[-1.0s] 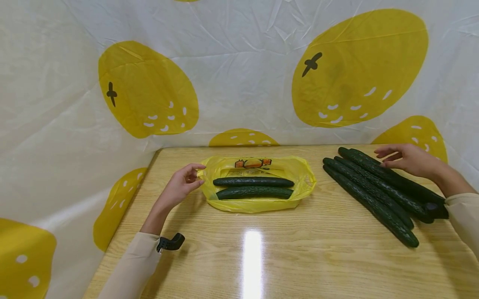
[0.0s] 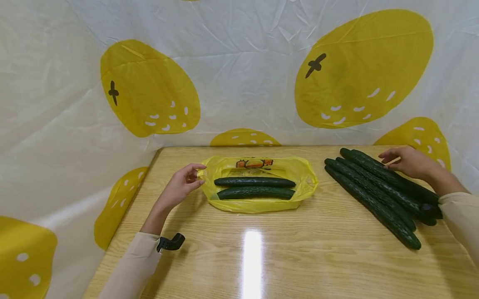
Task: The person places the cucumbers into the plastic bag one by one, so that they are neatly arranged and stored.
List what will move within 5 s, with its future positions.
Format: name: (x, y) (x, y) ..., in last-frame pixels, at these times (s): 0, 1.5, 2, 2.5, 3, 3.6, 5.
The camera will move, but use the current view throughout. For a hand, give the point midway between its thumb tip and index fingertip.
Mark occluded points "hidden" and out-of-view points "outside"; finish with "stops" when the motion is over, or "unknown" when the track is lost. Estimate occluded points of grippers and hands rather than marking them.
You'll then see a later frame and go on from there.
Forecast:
dark green cucumber: (397, 177) (397, 175) (399, 168) (397, 167) (395, 161) (380, 153) (320, 139)
right hand: (389, 163) (398, 169) (397, 161) (393, 159) (389, 153) (372, 145) (316, 137)

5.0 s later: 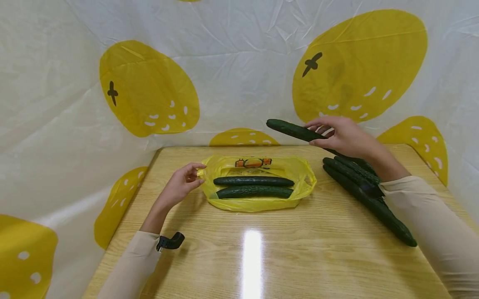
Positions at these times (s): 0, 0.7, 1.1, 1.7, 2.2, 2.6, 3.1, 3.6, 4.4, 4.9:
dark green cucumber: (317, 138) (294, 138) (281, 137) (259, 139) (253, 152) (257, 156) (258, 163) (255, 166) (256, 171) (256, 171)
right hand: (313, 136) (292, 136) (281, 136) (262, 139) (254, 150) (256, 155) (255, 161) (251, 166) (248, 171) (248, 170)

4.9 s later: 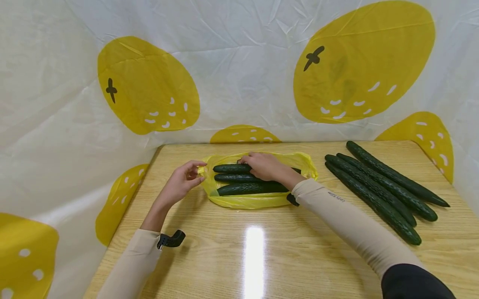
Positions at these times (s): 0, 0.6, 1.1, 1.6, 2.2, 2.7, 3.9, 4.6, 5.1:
right hand: (249, 169) (251, 168) (257, 163) (268, 167) (289, 160) (313, 152) (367, 158) (387, 162) (388, 163)

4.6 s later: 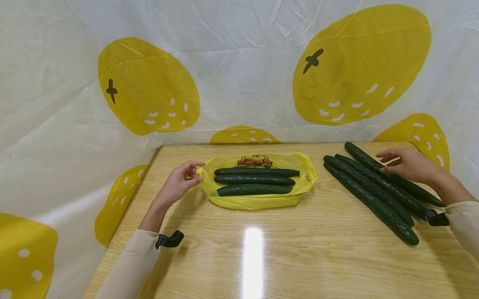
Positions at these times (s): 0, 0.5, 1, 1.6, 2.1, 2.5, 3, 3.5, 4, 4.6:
dark green cucumber: (393, 176) (393, 176) (392, 176) (392, 175) (389, 169) (383, 162) (363, 154) (344, 149) (329, 147) (311, 145)
right hand: (385, 163) (386, 165) (385, 167) (384, 168) (383, 163) (378, 157) (360, 151) (345, 147) (332, 146) (316, 145)

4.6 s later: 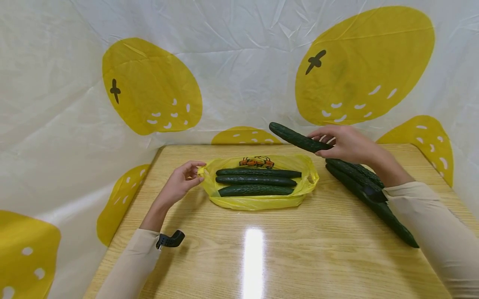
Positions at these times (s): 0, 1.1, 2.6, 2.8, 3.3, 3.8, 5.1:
dark green cucumber: (314, 146) (276, 146) (256, 160) (257, 160) (257, 161) (255, 169) (261, 163)
right hand: (318, 146) (284, 147) (261, 161) (260, 161) (260, 162) (257, 170) (257, 164)

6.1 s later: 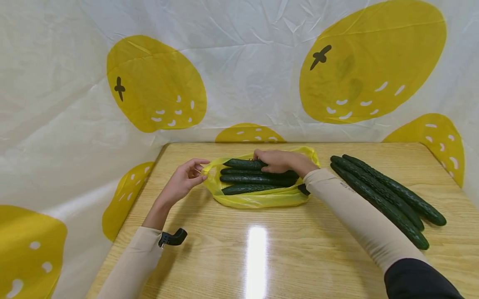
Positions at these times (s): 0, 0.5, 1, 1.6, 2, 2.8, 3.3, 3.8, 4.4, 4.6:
right hand: (261, 166) (262, 166) (263, 165) (265, 163) (267, 163) (272, 166) (284, 166) (307, 167) (336, 169) (345, 173)

